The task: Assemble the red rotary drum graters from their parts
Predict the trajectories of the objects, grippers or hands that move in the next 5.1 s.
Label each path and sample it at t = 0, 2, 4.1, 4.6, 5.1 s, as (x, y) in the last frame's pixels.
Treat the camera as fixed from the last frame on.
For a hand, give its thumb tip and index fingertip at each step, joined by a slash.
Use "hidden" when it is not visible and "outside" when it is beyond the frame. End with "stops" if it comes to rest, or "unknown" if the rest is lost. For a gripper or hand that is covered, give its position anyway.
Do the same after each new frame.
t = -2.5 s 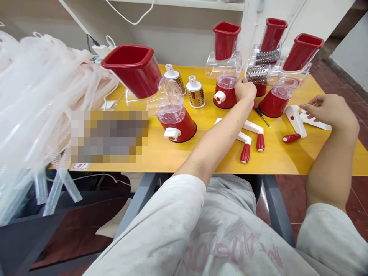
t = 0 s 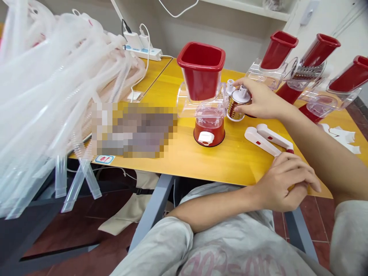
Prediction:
steel grater drum with white cap: (308, 72) (308, 73) hidden hidden (296, 99)
left hand: (306, 186)/(312, 194) (316, 55)/(297, 60) unknown
right hand: (233, 113)/(228, 86) (318, 72)/(321, 78) (359, 38)/outside unknown

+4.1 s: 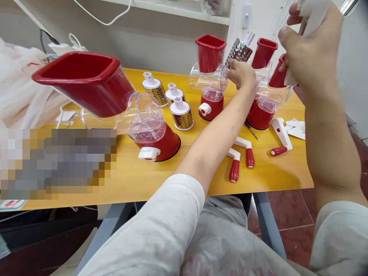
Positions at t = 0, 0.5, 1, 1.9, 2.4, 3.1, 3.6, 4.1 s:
steel grater drum with white cap: hidden hidden (222, 103) (187, 134) stops
white crank handle with red grip: (308, 27) (298, 34) (280, 46) (198, 168) (190, 175) (209, 169) (203, 180) (201, 174)
flat white crank cover: hidden hidden hidden hidden hidden (246, 165) (214, 189) (205, 183)

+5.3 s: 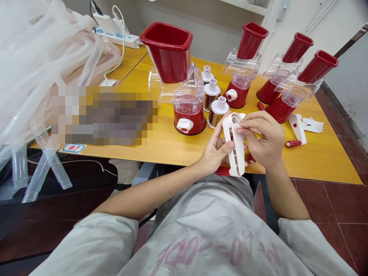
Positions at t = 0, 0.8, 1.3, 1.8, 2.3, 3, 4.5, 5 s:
white crank handle with red grip: (232, 145) (235, 142) (236, 143) (233, 142) (234, 141) (237, 132) (261, 137) (260, 135)
flat white crank cover: (239, 150) (242, 147) (243, 148) (238, 146) (236, 144) (238, 136) hidden hidden
left hand: (236, 141)/(223, 113) (247, 137)/(229, 107) (246, 139)/(228, 109) (252, 145)/(227, 102) (254, 153)/(237, 112) (245, 147)/(244, 113) (243, 147)/(231, 154) (211, 143)/(206, 135)
right hand: (238, 127)/(235, 130) (241, 123)/(241, 129) (244, 124)/(242, 130) (237, 127)/(240, 126) (235, 124)/(240, 114) (230, 139)/(234, 120) (280, 147)/(245, 131) (257, 126)/(250, 131)

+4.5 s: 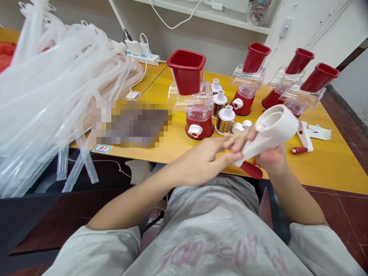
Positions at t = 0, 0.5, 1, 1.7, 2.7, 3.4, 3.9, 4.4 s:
steel grater drum with white cap: (225, 120) (225, 120) (225, 120) (221, 142) (154, 91) (170, 93) (184, 96) (191, 100)
white crank handle with red grip: (262, 140) (263, 140) (227, 144) (248, 138) (223, 110) (220, 111) (224, 109) (225, 109)
left hand: (246, 148)/(236, 156) (218, 147)/(214, 139) (224, 129)/(234, 123) (226, 156)/(224, 129) (145, 92)/(139, 73) unknown
right hand: (275, 147)/(249, 135) (260, 131)/(254, 136) (218, 143)/(224, 144) (218, 156)/(227, 131) (223, 98)/(220, 100) (221, 101)/(216, 102) (221, 95)/(219, 101) (223, 95)/(221, 101)

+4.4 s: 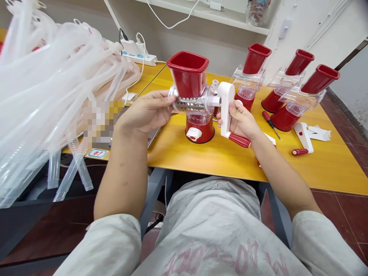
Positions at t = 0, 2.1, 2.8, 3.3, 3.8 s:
red rotary grater body with clear housing: (194, 98) (192, 102) (190, 103) (191, 105) (193, 105)
steel grater drum with white cap: (191, 103) (190, 108) (189, 109) stops
white crank handle with red grip: (226, 111) (225, 109) (222, 128) (218, 130) (221, 127)
left hand: (179, 96)/(179, 99) (175, 100)/(180, 98) (175, 104)/(175, 100) (178, 102)/(182, 103) (181, 106)/(187, 108)
right hand: (225, 97)/(222, 103) (234, 93)/(241, 98) (224, 127)/(217, 126) (219, 126)/(215, 127) (223, 121)/(217, 127)

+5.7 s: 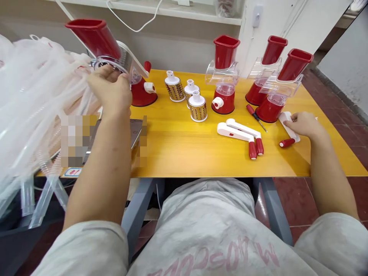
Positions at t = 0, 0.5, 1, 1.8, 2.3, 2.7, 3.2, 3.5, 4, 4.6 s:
white crank handle with red grip: (289, 128) (265, 153) (206, 149) (222, 154) (224, 156) (221, 158) (220, 159) (219, 158) (218, 159) (212, 146)
flat white crank cover: hidden hidden hidden (233, 154) (235, 155) (231, 159) (231, 159) (229, 158) (226, 159) (217, 149)
left hand: (141, 65)/(121, 68) (252, 171)/(253, 141) (223, 156)/(222, 147) (230, 146)/(230, 133) (230, 150)/(228, 134) (226, 151)/(225, 137) (227, 151)/(228, 137) (226, 152)/(227, 137) (225, 151)/(228, 138) (229, 161)/(225, 136)
right hand: (286, 123)/(291, 125) (268, 152)/(262, 148) (305, 117)/(322, 121) (239, 126)/(234, 132) (236, 129)/(234, 133) (233, 130)/(231, 137) (233, 130)/(231, 137) (232, 130)/(229, 136) (230, 133)/(225, 141) (205, 151)/(210, 128)

